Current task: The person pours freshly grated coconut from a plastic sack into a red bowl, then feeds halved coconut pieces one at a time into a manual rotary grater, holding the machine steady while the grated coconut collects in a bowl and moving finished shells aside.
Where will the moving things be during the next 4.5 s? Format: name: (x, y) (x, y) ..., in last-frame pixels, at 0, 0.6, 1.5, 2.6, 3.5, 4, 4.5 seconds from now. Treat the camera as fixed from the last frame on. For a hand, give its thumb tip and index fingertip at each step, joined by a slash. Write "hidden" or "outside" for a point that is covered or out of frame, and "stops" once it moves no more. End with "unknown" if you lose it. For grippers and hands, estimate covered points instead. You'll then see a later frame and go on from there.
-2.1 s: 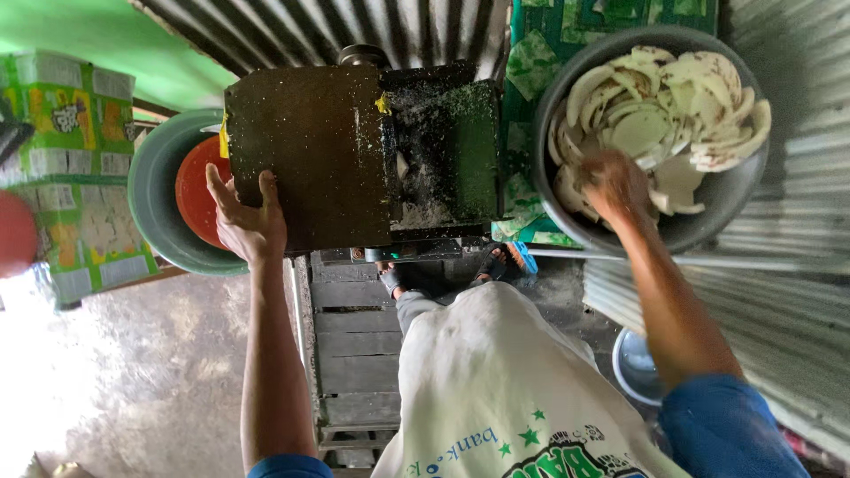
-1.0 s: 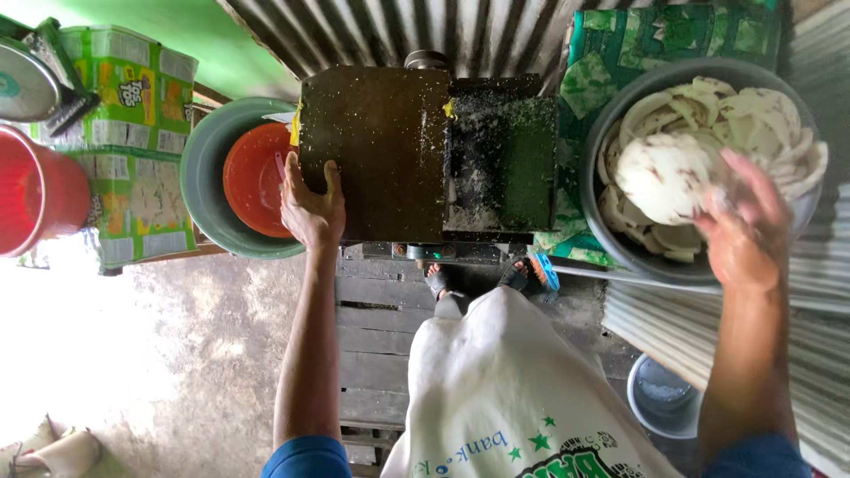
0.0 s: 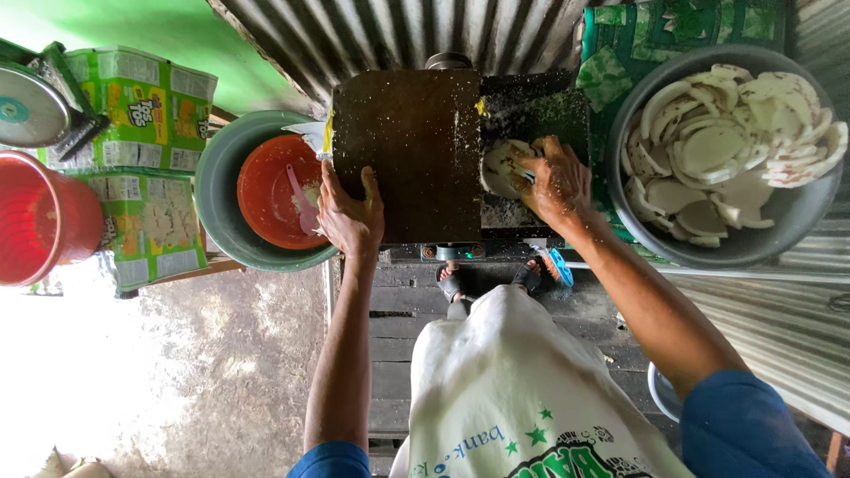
right hand: (517, 173)/(521, 159) (520, 171)/(519, 161) (504, 185)/(512, 150) (516, 187)/(515, 155) (515, 172)/(515, 144) (512, 151)/(510, 151) (502, 181)/(518, 150)

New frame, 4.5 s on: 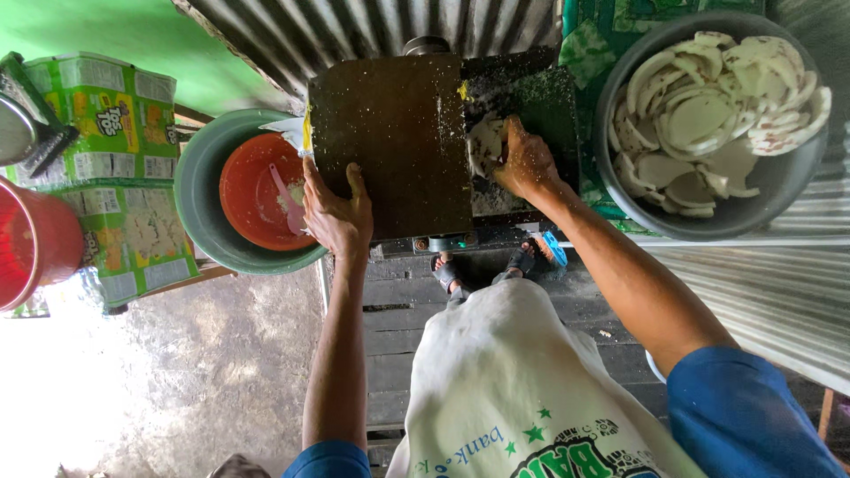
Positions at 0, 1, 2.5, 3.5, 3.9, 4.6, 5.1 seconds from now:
right hand: (491, 164)/(505, 131) (487, 151)/(496, 135) (512, 146)/(512, 145) (490, 146)/(492, 138) (502, 149)/(488, 136) (492, 147)/(487, 142) (493, 144)/(486, 140)

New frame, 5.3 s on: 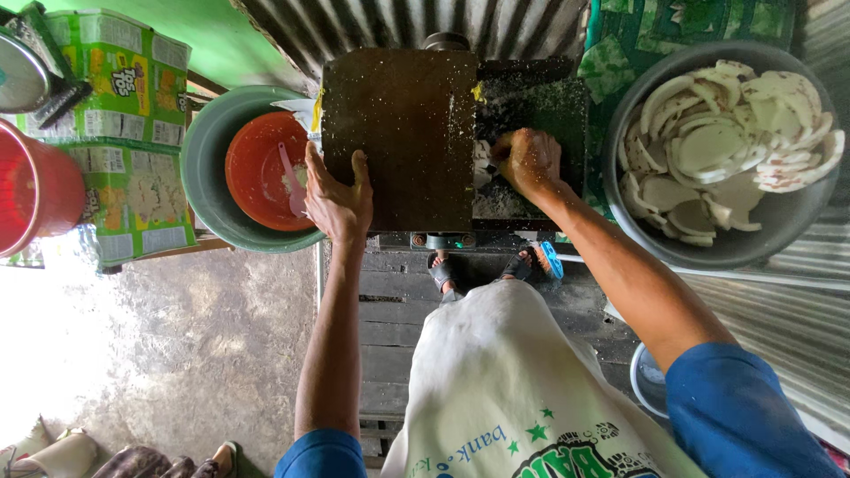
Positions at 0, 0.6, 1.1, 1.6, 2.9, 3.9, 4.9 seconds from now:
large round white coconut piece: (483, 159) (482, 158) (511, 146) hidden hidden hidden hidden
curved white coconut piece: hidden hidden hidden (642, 193) (529, 147) (499, 171) (498, 147)
right hand: (498, 153)/(495, 153) (490, 151)/(488, 149) (514, 139)/(512, 140) (640, 199)/(639, 172) (547, 152)/(538, 120) (512, 191)/(510, 162) (516, 162)/(515, 135)

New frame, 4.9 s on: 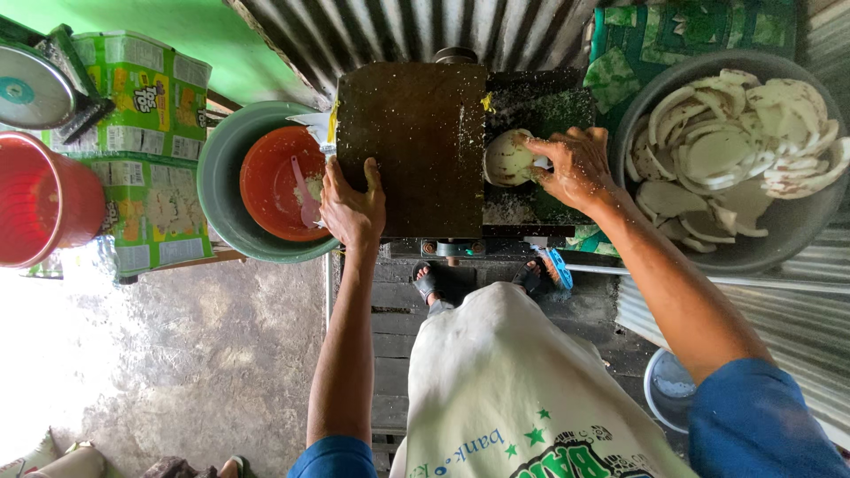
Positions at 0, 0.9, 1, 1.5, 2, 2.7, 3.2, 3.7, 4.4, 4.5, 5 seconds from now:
curved white coconut piece: (510, 158) (503, 161) (502, 161) (501, 160) (500, 170) (497, 169) stops
right hand: (528, 172)/(527, 146) (514, 177)/(512, 153) (511, 175)/(515, 156) (510, 177)/(508, 153) (509, 183)/(513, 153) (511, 187)/(511, 154) (502, 178)/(510, 147) (513, 156)/(503, 143) (501, 151)/(509, 137) (503, 153)/(510, 140) (513, 169)/(505, 151)

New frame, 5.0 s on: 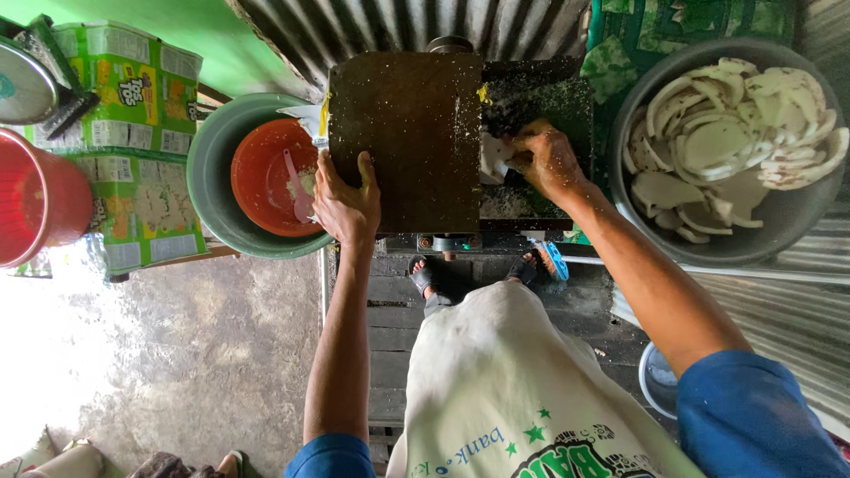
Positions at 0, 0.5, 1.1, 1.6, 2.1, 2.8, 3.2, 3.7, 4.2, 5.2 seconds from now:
right hand: (512, 162)/(505, 143) (507, 160)/(504, 143) (503, 166)/(503, 143) (507, 159)/(498, 150) (511, 164)/(496, 154) (504, 161)/(497, 153) (500, 155)/(496, 149) (501, 158)/(490, 150) (501, 150)/(486, 150) (679, 198)/(673, 189)

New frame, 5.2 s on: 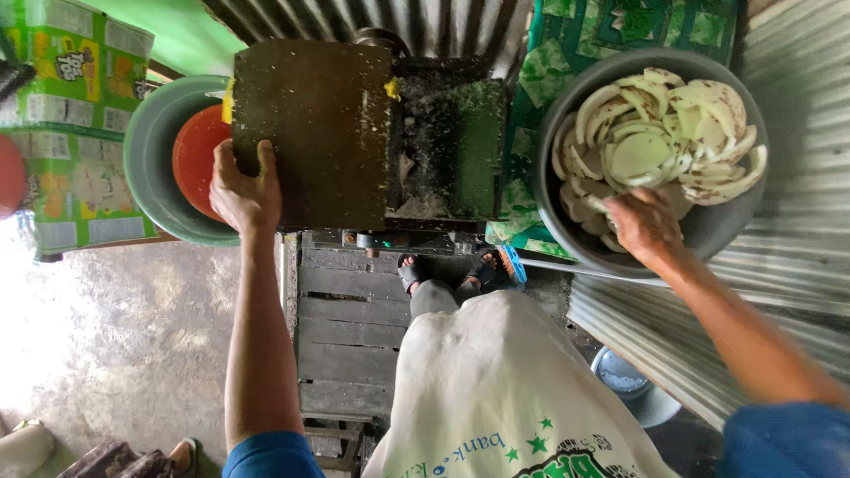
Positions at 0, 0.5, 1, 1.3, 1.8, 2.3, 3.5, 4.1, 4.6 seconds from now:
oval white coconut piece: (600, 207) (480, 181) (428, 177) (425, 176) (419, 177) (418, 167) (438, 126) (427, 189) (442, 158)
right hand: (611, 210)/(606, 200) (513, 192)/(508, 155) (454, 183)/(441, 150) (450, 183)/(438, 151) (438, 188)/(429, 170) (438, 175)/(424, 158) (450, 129)/(452, 108) (454, 187)/(441, 167) (453, 160)/(452, 144)

